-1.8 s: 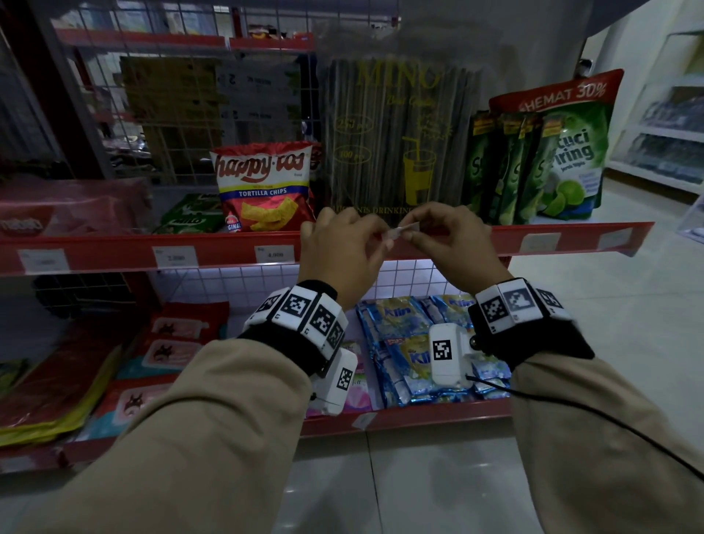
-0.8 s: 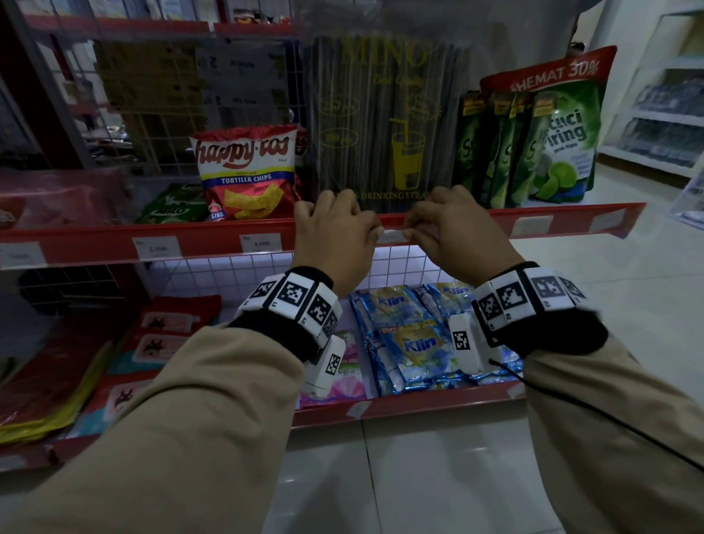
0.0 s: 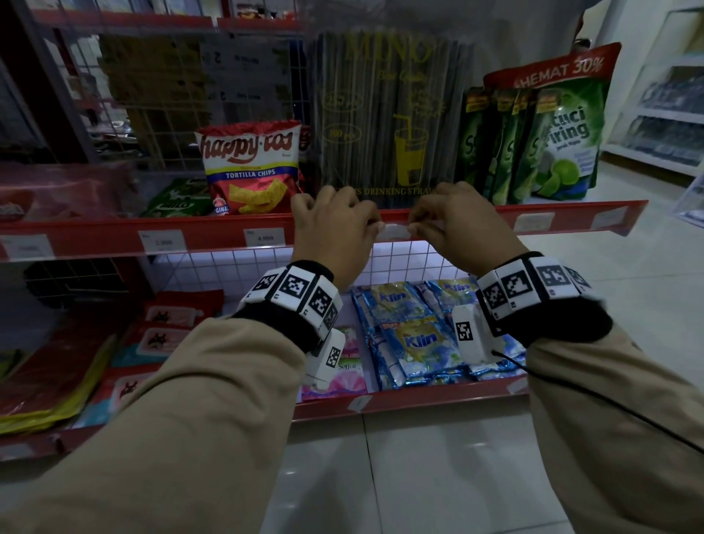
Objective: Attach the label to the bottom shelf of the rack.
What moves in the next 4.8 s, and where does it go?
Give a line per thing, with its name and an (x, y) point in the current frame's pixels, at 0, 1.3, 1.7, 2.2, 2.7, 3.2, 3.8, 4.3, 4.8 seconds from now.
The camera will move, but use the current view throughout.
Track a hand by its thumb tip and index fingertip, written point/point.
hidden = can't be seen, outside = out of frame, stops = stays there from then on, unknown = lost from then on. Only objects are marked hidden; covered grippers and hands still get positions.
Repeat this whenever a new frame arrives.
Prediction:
white price label: (359, 404) (359, 404) (359, 404) (358, 405) (355, 405) (356, 403) (351, 392) (332, 402) (333, 408)
left hand: (379, 217)/(371, 216) (333, 424)/(336, 395) (335, 443)/(334, 398) (334, 448)/(342, 408) (338, 432)/(343, 405) (342, 399)/(342, 397) (328, 419)/(328, 410) (323, 413)/(319, 397) (322, 414)/(322, 402)
right hand: (409, 226)/(410, 221) (390, 424)/(378, 408) (395, 433)/(379, 404) (374, 410)/(379, 399) (369, 400)/(365, 396) (360, 386)/(351, 384) (359, 385)/(354, 383) (340, 398)/(337, 394) (344, 404)/(340, 400)

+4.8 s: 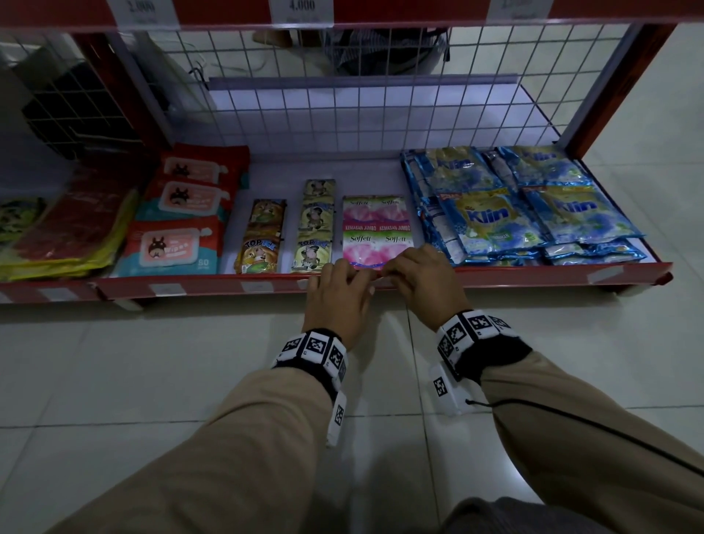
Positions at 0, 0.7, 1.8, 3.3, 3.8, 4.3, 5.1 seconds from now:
left hand: (366, 286)/(365, 274) (363, 291)/(367, 280) (357, 296)/(367, 279) (389, 248)/(388, 244) (549, 79)/(555, 61) outside outside
right hand: (392, 277)/(388, 273) (402, 285)/(398, 275) (407, 286)/(401, 279) (467, 255)/(465, 236) (676, 60)/(689, 34) outside outside

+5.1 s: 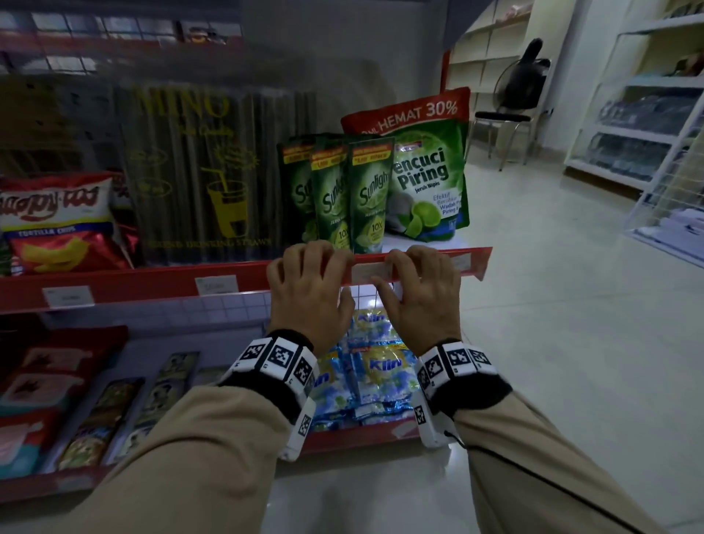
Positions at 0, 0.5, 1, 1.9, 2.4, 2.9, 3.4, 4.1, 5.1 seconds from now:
cream price label: (371, 272) (371, 272) (370, 274) (367, 243) (362, 257) (365, 251) (365, 268) (360, 263) (364, 274)
left hand: (345, 291)/(342, 258) (342, 284)/(346, 261) (353, 284)/(346, 265) (348, 258)/(343, 230) (349, 261)/(343, 261) (350, 254)/(340, 264) (345, 264)/(342, 262) (339, 267)/(338, 256) (339, 263)/(335, 262)
right hand: (377, 276)/(393, 258) (376, 278)/(393, 260) (376, 275)/(375, 263) (375, 245)/(380, 233) (370, 250)/(369, 248) (356, 278)/(357, 271) (370, 256)/(371, 231) (372, 256)/(366, 252) (376, 273)/(374, 266)

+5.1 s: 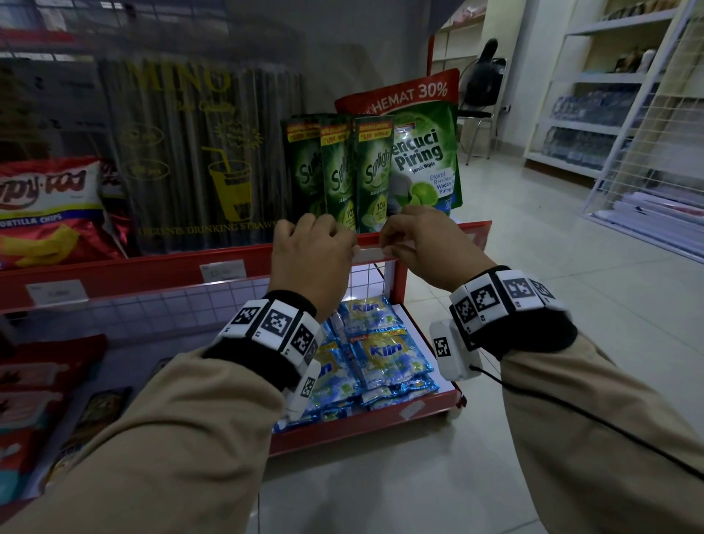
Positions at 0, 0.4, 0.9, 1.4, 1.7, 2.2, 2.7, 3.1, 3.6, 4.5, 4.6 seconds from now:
white price label: (464, 238) (464, 238) (464, 238) (467, 240) (458, 242) (456, 216) (451, 231) (471, 223) (463, 239) stops
left hand: (350, 241)/(344, 241) (337, 241)/(343, 239) (380, 247)/(388, 231) (419, 252)/(424, 236) (416, 247)/(429, 234) (443, 237)/(432, 220) (440, 236)/(429, 230) (452, 253)/(442, 234) (459, 253)/(447, 232) (446, 244)/(441, 234) (439, 243)/(439, 231)
right hand: (386, 250)/(383, 243) (402, 247)/(392, 240) (450, 243)/(446, 232) (465, 239)/(456, 228) (459, 245)/(450, 233) (465, 219)/(468, 207) (463, 225)/(455, 215) (493, 213)/(484, 210) (484, 230)/(474, 225) (473, 236)/(464, 231) (480, 237)/(465, 229)

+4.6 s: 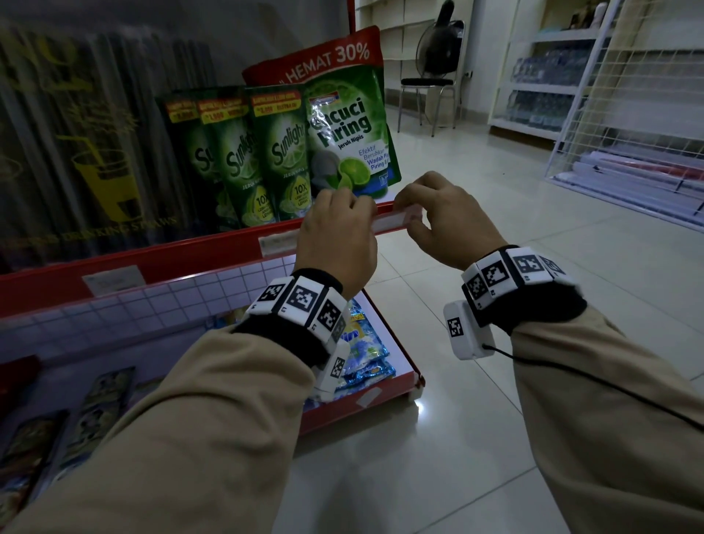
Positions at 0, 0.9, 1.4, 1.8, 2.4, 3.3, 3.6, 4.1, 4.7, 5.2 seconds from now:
white price label: (368, 396) (368, 396) (368, 396) (368, 396) (368, 396) (370, 403) (364, 398) (356, 397) (350, 392) (316, 414)
left hand: (366, 225)/(366, 211) (344, 294)/(357, 256) (348, 416)/(354, 379) (345, 432)/(352, 384) (344, 439)/(354, 400) (358, 428)/(359, 399) (353, 418)/(353, 395) (351, 401)/(348, 399) (329, 421)/(326, 402) (300, 428)/(302, 411)
right hand: (410, 214)/(396, 207) (410, 284)/(401, 273) (409, 389)/(405, 366) (411, 386)/(408, 369) (388, 402)/(383, 386) (379, 409)/(378, 394) (385, 392)/(380, 388) (359, 408)/(365, 389) (364, 386)/(364, 382) (336, 404)/(326, 400)

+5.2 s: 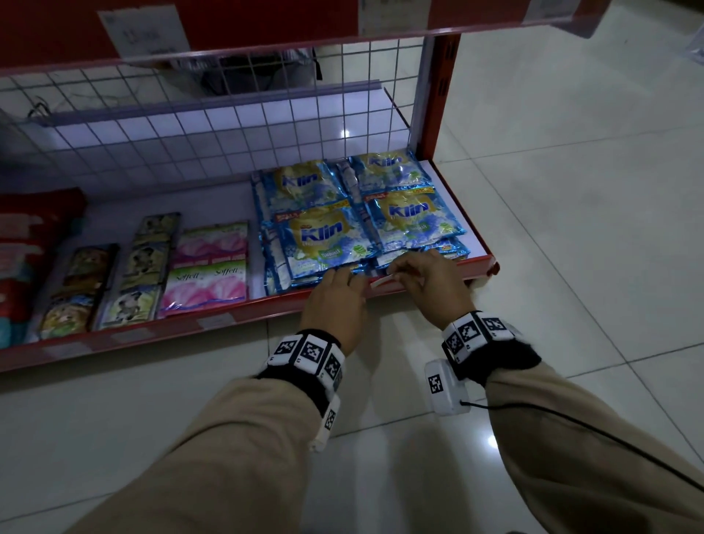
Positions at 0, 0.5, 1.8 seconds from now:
left hand: (361, 293)/(363, 278) (365, 301)/(368, 279) (357, 310)/(363, 283)
right hand: (401, 276)/(391, 270) (399, 290)/(394, 279) (405, 292)/(404, 284)

